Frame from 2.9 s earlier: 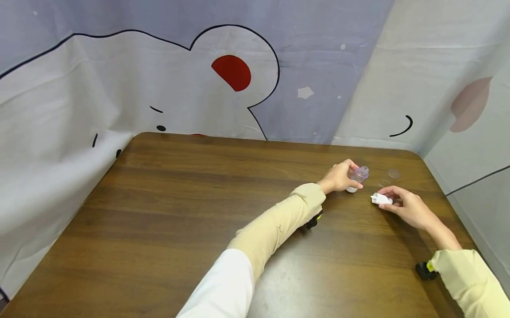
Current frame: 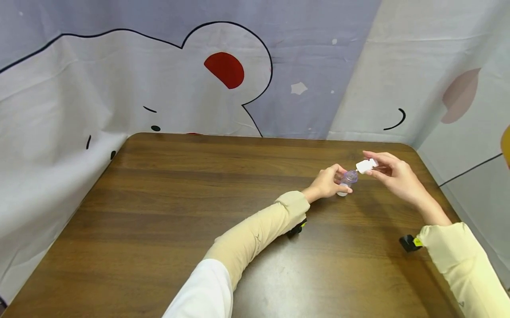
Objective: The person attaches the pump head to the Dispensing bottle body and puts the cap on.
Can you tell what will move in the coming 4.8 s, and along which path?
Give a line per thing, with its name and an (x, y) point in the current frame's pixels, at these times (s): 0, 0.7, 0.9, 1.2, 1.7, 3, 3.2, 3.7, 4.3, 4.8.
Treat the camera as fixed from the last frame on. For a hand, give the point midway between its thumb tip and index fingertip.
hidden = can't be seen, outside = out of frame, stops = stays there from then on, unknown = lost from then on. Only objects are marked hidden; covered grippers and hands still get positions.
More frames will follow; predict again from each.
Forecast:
white pump head: (366, 165) (360, 165) (359, 166) (356, 167) stops
right hand: (362, 162) (359, 165) (357, 165) (355, 167) (353, 169) (350, 171) (348, 170) (348, 165) (348, 169) (351, 170)

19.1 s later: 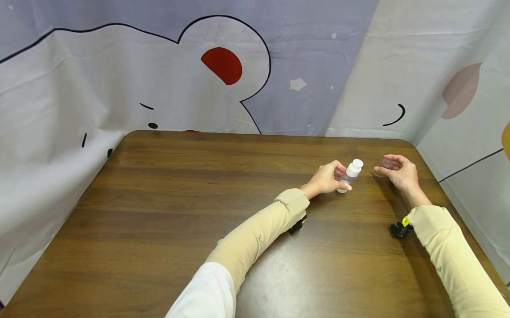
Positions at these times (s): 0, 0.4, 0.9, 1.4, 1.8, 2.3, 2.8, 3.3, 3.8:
transparent plastic cap: (383, 168) (382, 167) (379, 166) (376, 164) (373, 164) (371, 161) (373, 154) (372, 150) (366, 151)
right hand: (376, 163) (375, 163) (373, 160) (372, 159) (368, 159) (366, 155) (367, 149) (368, 145) (361, 148)

